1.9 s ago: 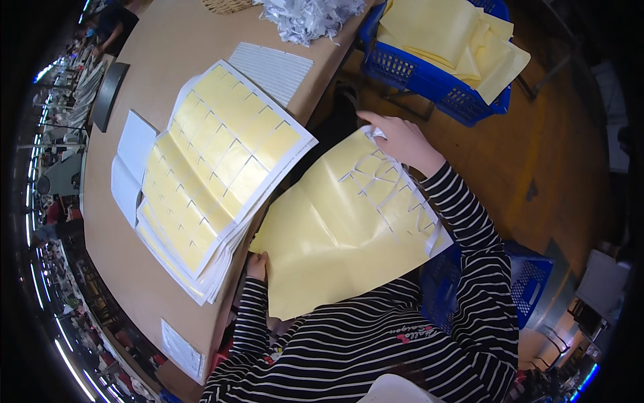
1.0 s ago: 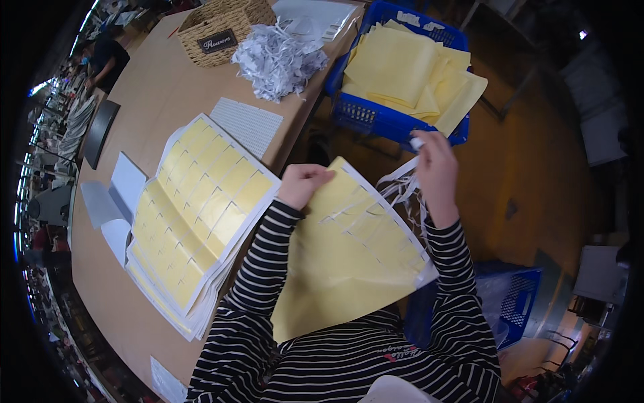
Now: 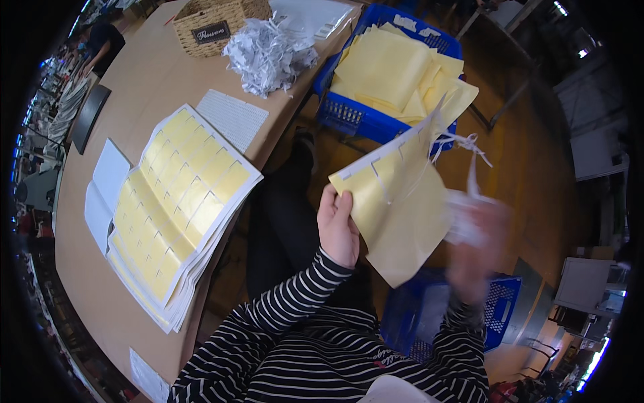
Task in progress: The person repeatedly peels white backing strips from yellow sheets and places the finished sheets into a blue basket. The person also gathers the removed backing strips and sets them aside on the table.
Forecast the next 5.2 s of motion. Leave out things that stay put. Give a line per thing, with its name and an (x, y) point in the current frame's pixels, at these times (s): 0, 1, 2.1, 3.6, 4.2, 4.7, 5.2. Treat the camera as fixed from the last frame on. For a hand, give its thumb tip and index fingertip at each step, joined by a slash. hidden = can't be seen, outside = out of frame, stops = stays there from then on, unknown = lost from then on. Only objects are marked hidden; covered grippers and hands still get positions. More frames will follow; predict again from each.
plain yellow sheet: (401, 201) (327, 249) (313, 249) (311, 245) (305, 247) (339, 217) (339, 217)
bunch of white backing strips: (465, 196) (396, 189) (384, 178) (322, 180) (399, 161) (336, 191) (288, 225)
left hand: (346, 191)/(351, 182) (266, 263)/(268, 262) (274, 293)/(276, 287) (275, 264)/(281, 260) (263, 293)/(265, 289) (276, 274)/(258, 249) (302, 207)/(293, 186)
right hand: (465, 239)/(471, 212) (434, 177)/(438, 158) (415, 168)/(417, 139) (327, 196)/(317, 186) (417, 161)/(419, 143) (351, 186)/(351, 163) (303, 231)/(299, 198)

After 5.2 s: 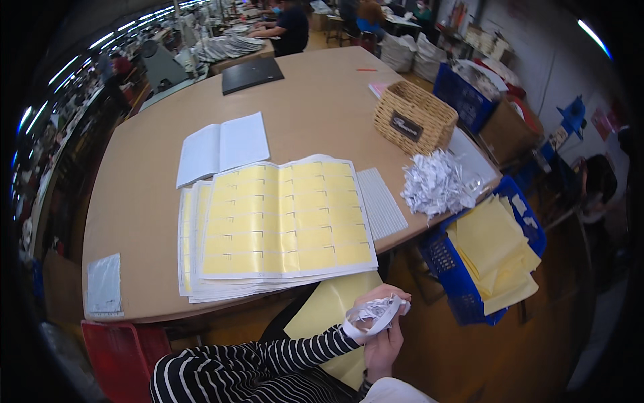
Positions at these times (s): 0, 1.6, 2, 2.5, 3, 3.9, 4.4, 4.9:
bunch of white backing strips: (375, 314) (492, 295) (452, 156) (441, 159) (443, 151) hidden hidden hidden
left hand: (400, 312)/(405, 294) (353, 349)/(365, 332) (353, 345)/(364, 330) (356, 346)/(366, 332) (356, 347)/(368, 333) (362, 352)/(376, 342) (374, 357)/(388, 345) unknown
right hand: (379, 325)/(391, 301) (480, 313)/(497, 304) (465, 182)/(471, 167) (453, 181)/(452, 169) (456, 165)/(468, 150) (536, 260)/(544, 255) (398, 344)/(402, 342) (383, 334)/(385, 333)

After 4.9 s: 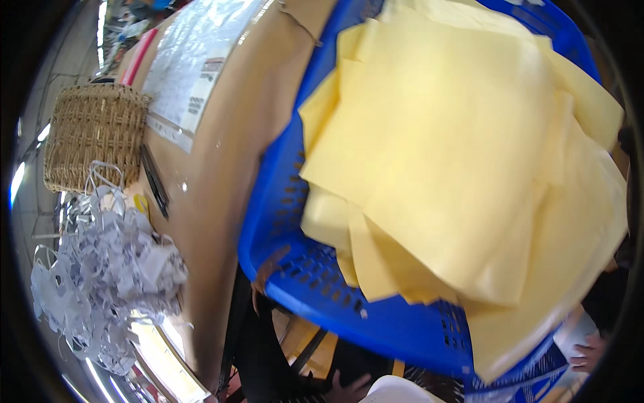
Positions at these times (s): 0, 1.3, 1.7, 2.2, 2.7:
yellow sheet with white border grid: (166, 361) (166, 361) (166, 361) (166, 361) (181, 339)
right hand: (422, 274)/(426, 269) (559, 356)/(566, 355) (494, 359)/(486, 364) (383, 332)/(369, 321) (256, 385)/(251, 378)

